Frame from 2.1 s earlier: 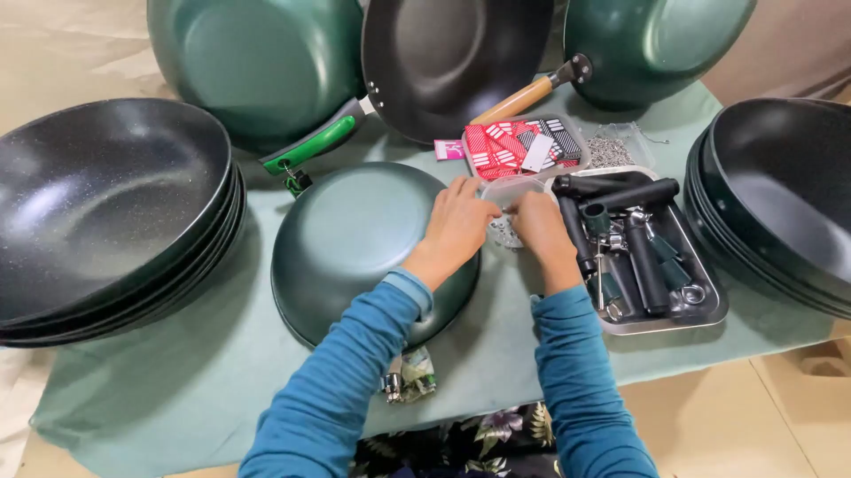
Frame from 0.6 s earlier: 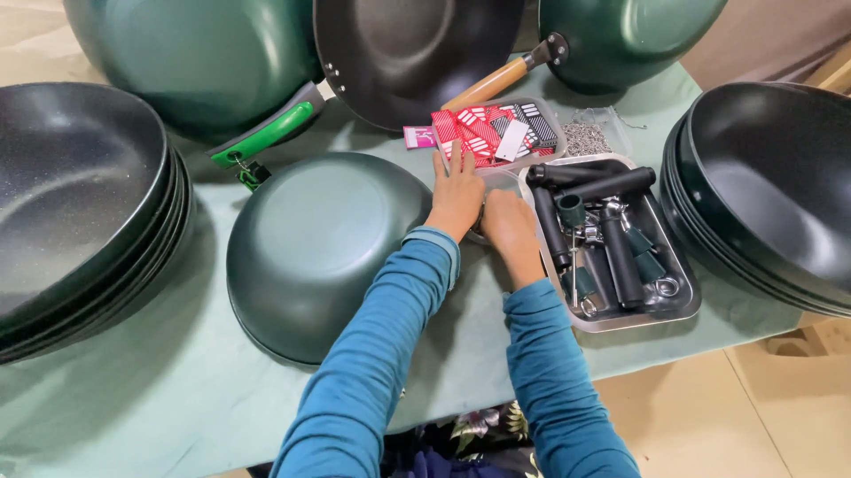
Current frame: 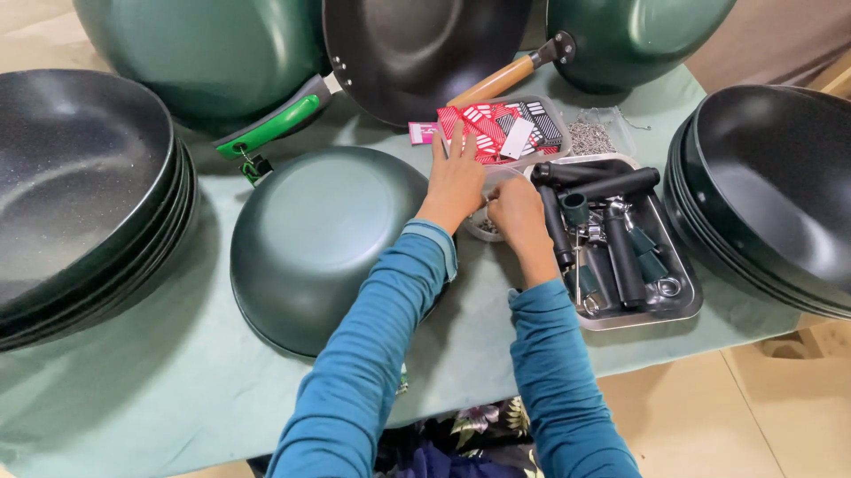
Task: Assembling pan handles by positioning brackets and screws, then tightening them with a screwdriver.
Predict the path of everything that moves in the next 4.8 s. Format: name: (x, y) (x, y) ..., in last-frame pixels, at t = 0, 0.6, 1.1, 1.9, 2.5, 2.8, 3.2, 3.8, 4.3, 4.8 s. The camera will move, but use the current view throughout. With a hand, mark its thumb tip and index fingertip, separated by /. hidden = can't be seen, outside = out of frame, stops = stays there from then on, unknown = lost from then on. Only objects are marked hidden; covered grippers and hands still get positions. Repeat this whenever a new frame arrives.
chrome handle bracket: (362, 376) (362, 376) (362, 376) (362, 376) (358, 369) (360, 369) (359, 368) (349, 372) (341, 376) (348, 385)
small silver screw: hidden (436, 206) (400, 258) (396, 263) (409, 259) (412, 264) (401, 372) (418, 352) (383, 365) hidden
left hand: (478, 187)/(474, 170) (430, 211)/(420, 203) (393, 255)/(383, 253) (302, 388)/(312, 368) (341, 362)/(314, 333) (353, 354)/(347, 334) (358, 349)/(354, 335) (349, 350)/(342, 328) (336, 355)/(335, 346) (342, 354)/(332, 328)
right hand: (498, 200)/(494, 203) (447, 206)/(441, 193) (406, 252)/(401, 245) (398, 260)/(395, 256) (410, 258)/(407, 252) (413, 261)/(410, 256) (402, 370)/(402, 374) (421, 353)/(416, 346) (390, 366)/(386, 359) (390, 347)/(392, 327)

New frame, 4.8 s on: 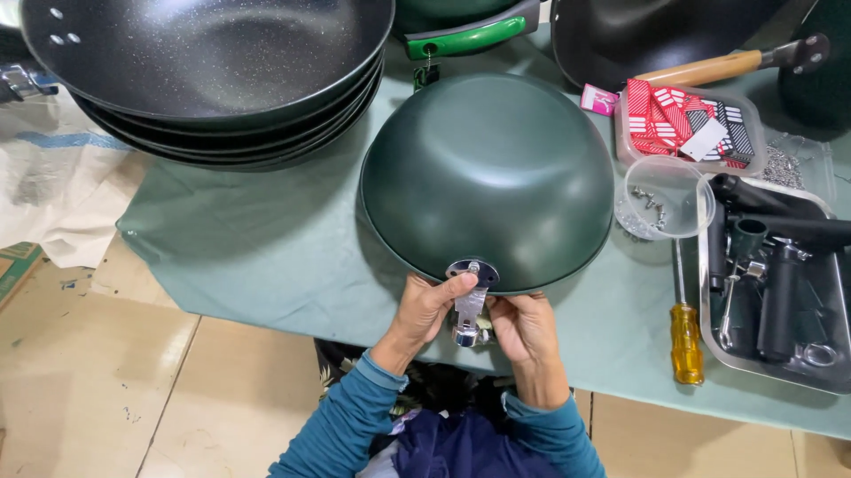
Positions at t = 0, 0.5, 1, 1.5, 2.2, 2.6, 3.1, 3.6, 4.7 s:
dark green wok without handle: (487, 182) (491, 184) (492, 185) (492, 187) (488, 187) (490, 185) (488, 183) (498, 174) (509, 154)
chrome handle bracket: (469, 300) (473, 302) (473, 305) (470, 306) (475, 305) (473, 303) (474, 301) (484, 295) (501, 272)
small silver nut: hidden hidden hidden hidden hidden hidden hidden (539, 299) (524, 252)
left hand: (477, 270)/(472, 242) (478, 273)/(473, 245) (480, 277)/(475, 248) (477, 282)/(472, 248) (480, 284)/(474, 255) (481, 278)/(476, 252) (482, 278)/(479, 258) (489, 276)/(487, 260) (518, 248)/(510, 241)
right hand: (498, 284)/(506, 266) (487, 283)/(506, 260) (483, 288)/(509, 255) (485, 292)/(507, 257) (492, 288)/(513, 252) (496, 284)/(517, 255) (518, 281)/(527, 265) (541, 310)/(551, 296) (529, 252)/(530, 243)

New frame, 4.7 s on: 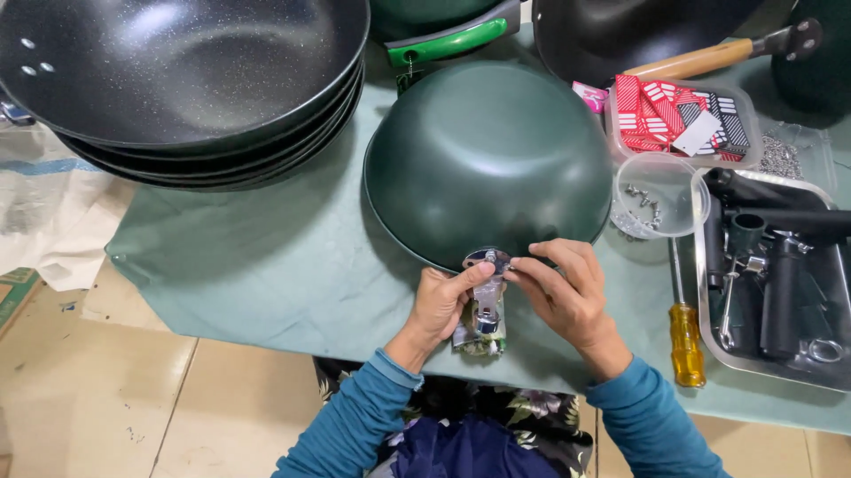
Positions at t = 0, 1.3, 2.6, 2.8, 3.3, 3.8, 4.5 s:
right hand: (513, 266)/(513, 258) (507, 268)/(507, 263) (519, 282)/(510, 256) (525, 282)/(515, 274) (521, 281)/(510, 256) (513, 267)/(505, 259) (510, 270)/(518, 269)

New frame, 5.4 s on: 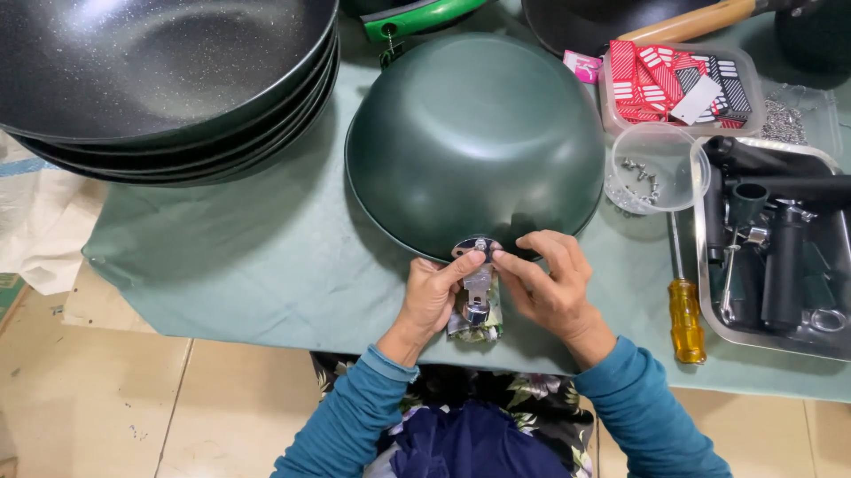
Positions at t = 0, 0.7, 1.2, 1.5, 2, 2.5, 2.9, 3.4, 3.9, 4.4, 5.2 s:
left hand: (494, 251)/(486, 244) (490, 251)/(483, 247) (495, 252)/(487, 244) (500, 249)/(492, 246) (496, 253)/(489, 246) (478, 262)/(473, 249) (450, 293)/(436, 256) (509, 249)/(526, 240) (624, 173)/(628, 169) (627, 159)/(624, 149) (629, 158)/(626, 150)
right hand: (501, 259)/(499, 255) (498, 260)/(501, 250) (498, 259)/(501, 259) (498, 258)/(504, 259) (497, 261)/(504, 261) (492, 263)/(500, 263) (493, 267)/(501, 266) (596, 192)/(597, 188) (643, 180)/(630, 180) (632, 188)/(631, 195) (639, 172)/(639, 178)

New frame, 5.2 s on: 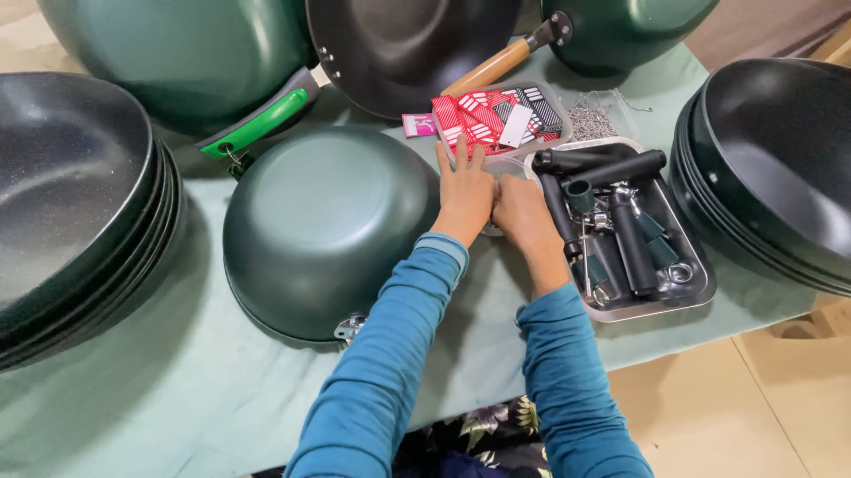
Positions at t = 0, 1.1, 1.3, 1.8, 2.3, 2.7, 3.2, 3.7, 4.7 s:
chrome handle bracket: (350, 328) (350, 328) (350, 328) (350, 328) (350, 328) (350, 328) (350, 328) (350, 328) (367, 336)
small silver screw: hidden hidden hidden hidden (374, 328) hidden hidden hidden (392, 301)
small silver nut: hidden hidden hidden hidden (374, 328) hidden hidden hidden (392, 301)
small silver screw: hidden hidden hidden (483, 192) (427, 196) (365, 289) (364, 309) (347, 363) hidden
small silver nut: hidden hidden hidden hidden (391, 219) (368, 295) (363, 317) hidden hidden
left hand: (484, 188)/(481, 181) (471, 186)/(471, 176) (475, 187)/(474, 176) (473, 187)/(470, 167) (386, 225)/(379, 225) (359, 309)/(351, 304) (351, 329)/(339, 324) (322, 357)/(336, 354) (345, 327)/(350, 332)
right hand: (496, 198)/(500, 201) (495, 208)/(502, 213) (493, 208)/(502, 211) (493, 186)/(503, 184) (433, 201)/(426, 190) (373, 292)/(365, 280) (370, 311)/(363, 297) (354, 365)/(342, 357) (397, 355)/(415, 351)

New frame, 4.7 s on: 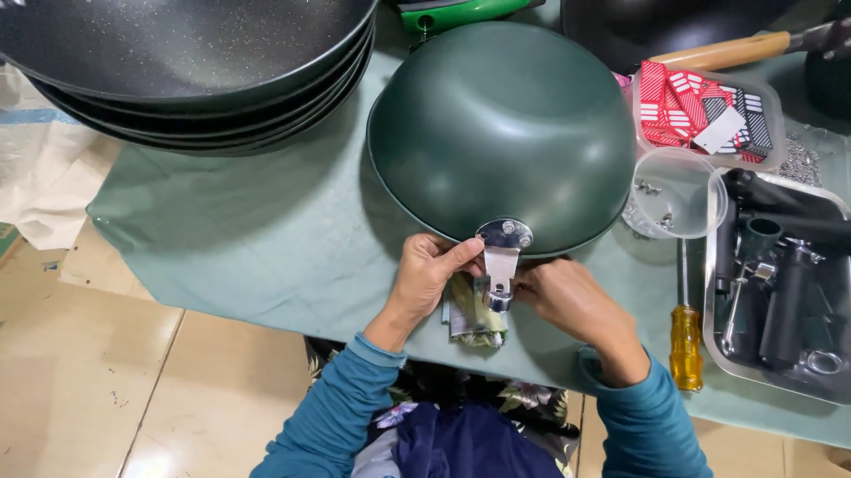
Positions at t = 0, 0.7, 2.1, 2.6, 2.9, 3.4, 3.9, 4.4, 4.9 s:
right hand: (506, 292)/(521, 297) (509, 253)/(501, 238) (484, 254)/(478, 247) (487, 248)/(479, 241) (481, 250)/(475, 244) (475, 254)/(471, 246) stops

